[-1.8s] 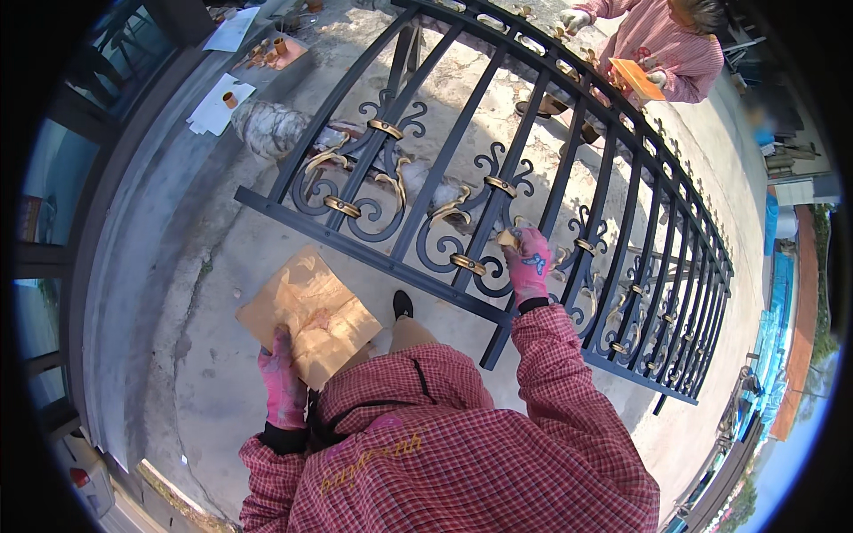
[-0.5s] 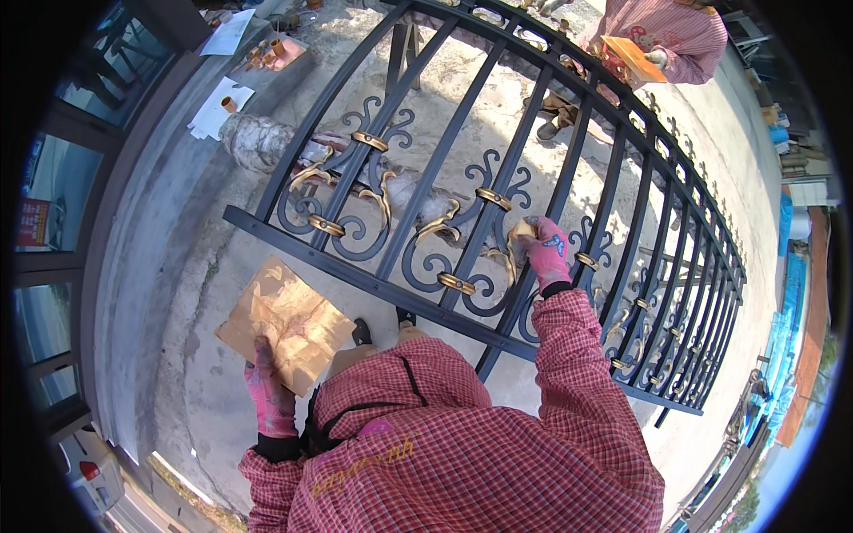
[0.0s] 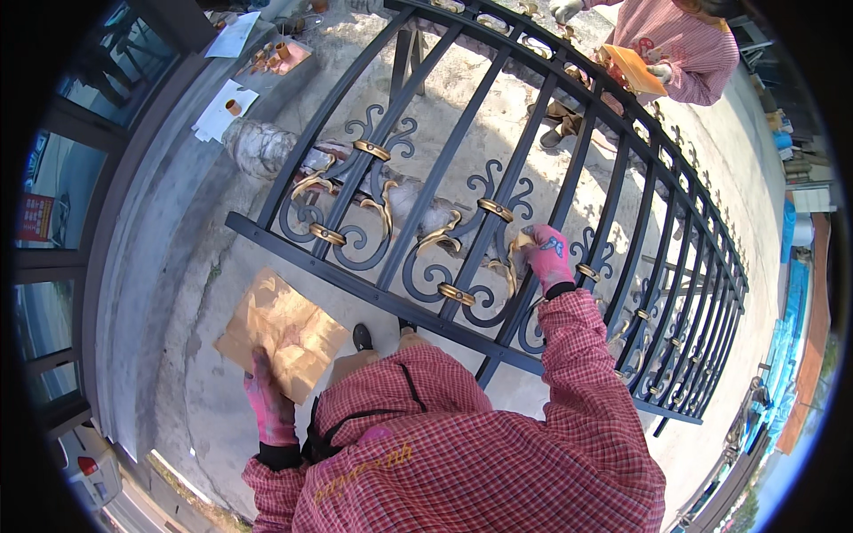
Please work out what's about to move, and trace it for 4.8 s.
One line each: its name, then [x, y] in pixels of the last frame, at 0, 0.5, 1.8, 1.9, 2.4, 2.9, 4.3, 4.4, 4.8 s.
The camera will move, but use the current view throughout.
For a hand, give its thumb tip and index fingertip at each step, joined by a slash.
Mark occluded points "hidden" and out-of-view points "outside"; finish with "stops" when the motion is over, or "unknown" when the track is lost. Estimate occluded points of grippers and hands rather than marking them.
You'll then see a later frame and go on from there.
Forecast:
gold-stained cardboard sheet: [281, 334] [281, 333] [245, 295] [252, 306] [265, 318] [324, 272] [310, 272] [308, 273] [299, 274]
small gold-stained sponge: [522, 240] [514, 216] hidden hidden hidden [434, 203] [516, 223] [520, 222] [529, 220]
left hand: [254, 350]/[262, 337] [254, 352]/[260, 337] [216, 311]/[228, 303] [221, 321]/[234, 313] [238, 335]/[251, 324] [292, 285]/[303, 279] [279, 282]/[284, 278] unknown
right hand: [524, 244]/[527, 229] [523, 221]/[526, 205] [497, 203]/[489, 198] [493, 201]/[484, 196] [495, 191]/[485, 191] [436, 220]/[433, 186] [518, 228]/[529, 214] [517, 230]/[528, 216] [526, 229]/[537, 214]

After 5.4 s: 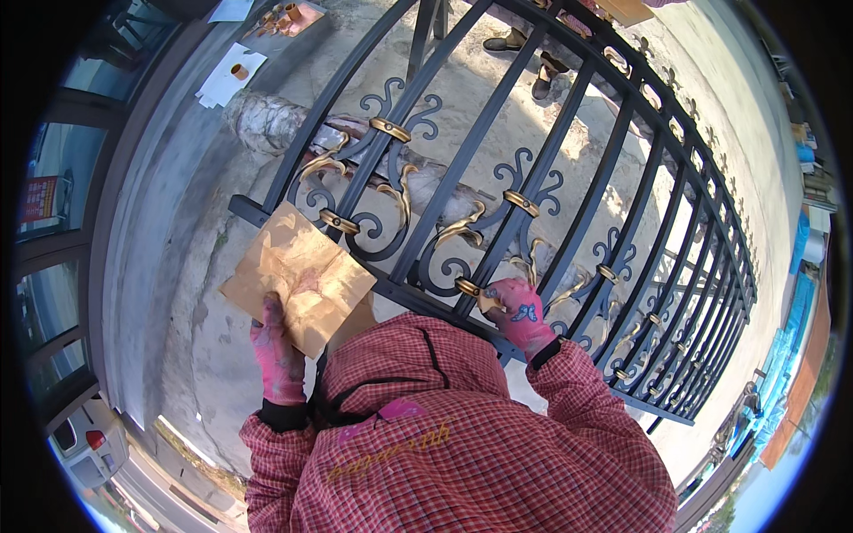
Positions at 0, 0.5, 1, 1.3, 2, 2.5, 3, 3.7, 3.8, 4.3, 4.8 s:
gold-stained cardboard sheet: [297, 280] [289, 290] [279, 291] [271, 291] [263, 289] [263, 291] [266, 293] [271, 296] [281, 291] [298, 284] [273, 309]
small gold-stained sponge: [489, 301] [462, 233] [458, 199] [423, 163] [424, 154] [416, 174] [409, 196] [408, 187] [389, 192] [318, 258] [347, 201]
left hand: [267, 297]/[273, 286] [261, 311]/[268, 300] [253, 311]/[262, 302] [247, 309]/[255, 299] [240, 310]/[250, 302] [241, 312]/[251, 302] [244, 317]/[253, 307] [250, 317]/[261, 307] [258, 311]/[267, 302] [279, 297]/[291, 292] [253, 328]/[264, 318]
right hand: [494, 310]/[490, 291] [469, 243]/[466, 224] [463, 215]/[459, 191] [430, 181]/[424, 158] [433, 165]/[421, 149] [426, 184]/[413, 169] [420, 206]/[411, 204] [413, 196]/[404, 181] [394, 203]/[385, 178] [335, 268]/[309, 258] [361, 205]/[338, 189]

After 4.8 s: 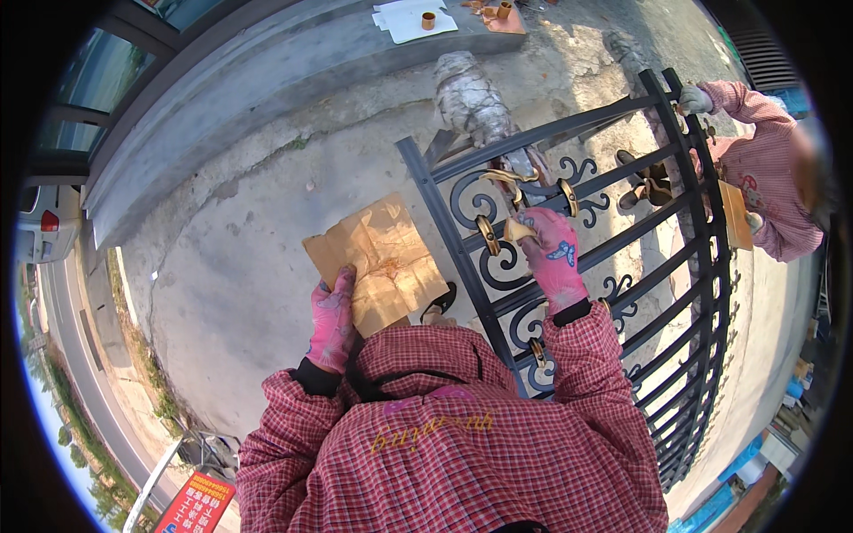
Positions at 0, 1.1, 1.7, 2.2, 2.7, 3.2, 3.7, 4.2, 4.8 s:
gold-stained cardboard sheet: [376, 264] [368, 259] [368, 263] [357, 244] [339, 158] [348, 135] [354, 140] [353, 138] [444, 117]
small gold-stained sponge: [517, 231] [504, 218] [502, 252] [555, 198] [528, 180] [518, 200] [545, 179] [523, 165] [490, 222]
left hand: [347, 268]/[355, 264] [339, 264]/[348, 261] [341, 269]/[347, 263] [329, 247]/[334, 243] [311, 152]/[320, 156] [318, 128]/[326, 134] [324, 133]/[329, 139] [323, 127]/[332, 131] [422, 89]/[435, 105]
right hand: [524, 242]/[519, 217] [512, 230]/[505, 207] [504, 265]/[503, 252] [551, 211]/[559, 189] [533, 191]/[530, 174] [527, 205]/[525, 189] [547, 185]/[547, 174] [521, 173]/[531, 163] [486, 224]/[497, 226]

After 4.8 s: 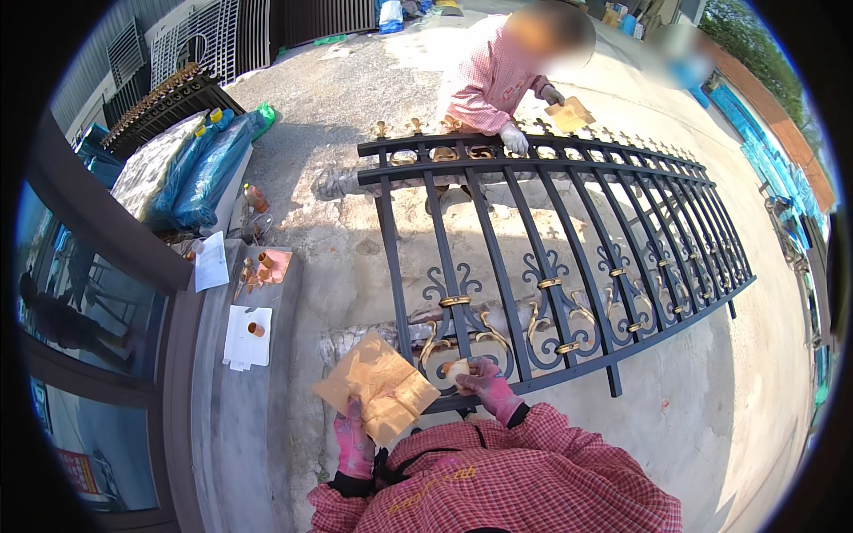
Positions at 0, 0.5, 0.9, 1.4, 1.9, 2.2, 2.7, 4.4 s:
gold-stained cardboard sheet: [376, 388] [405, 408] [406, 417] [438, 420] [416, 428] [386, 435] [332, 430] [253, 364]
small gold-stained sponge: [457, 370] hidden hidden hidden [489, 404] [475, 414] [332, 450] [263, 367]
left hand: [353, 398]/[362, 388] [373, 426]/[383, 413] [379, 437]/[392, 420] [429, 439]/[434, 423] [395, 454]/[404, 439] [349, 463]/[361, 450] [285, 460]/[303, 451] [226, 363]/[222, 363]
right hand: [458, 375]/[461, 365] [434, 423]/[433, 408] [433, 438]/[430, 422] [453, 430]/[446, 416] [500, 414]/[492, 404] [487, 425]/[471, 410] [342, 457]/[334, 442] [262, 368]/[264, 364]

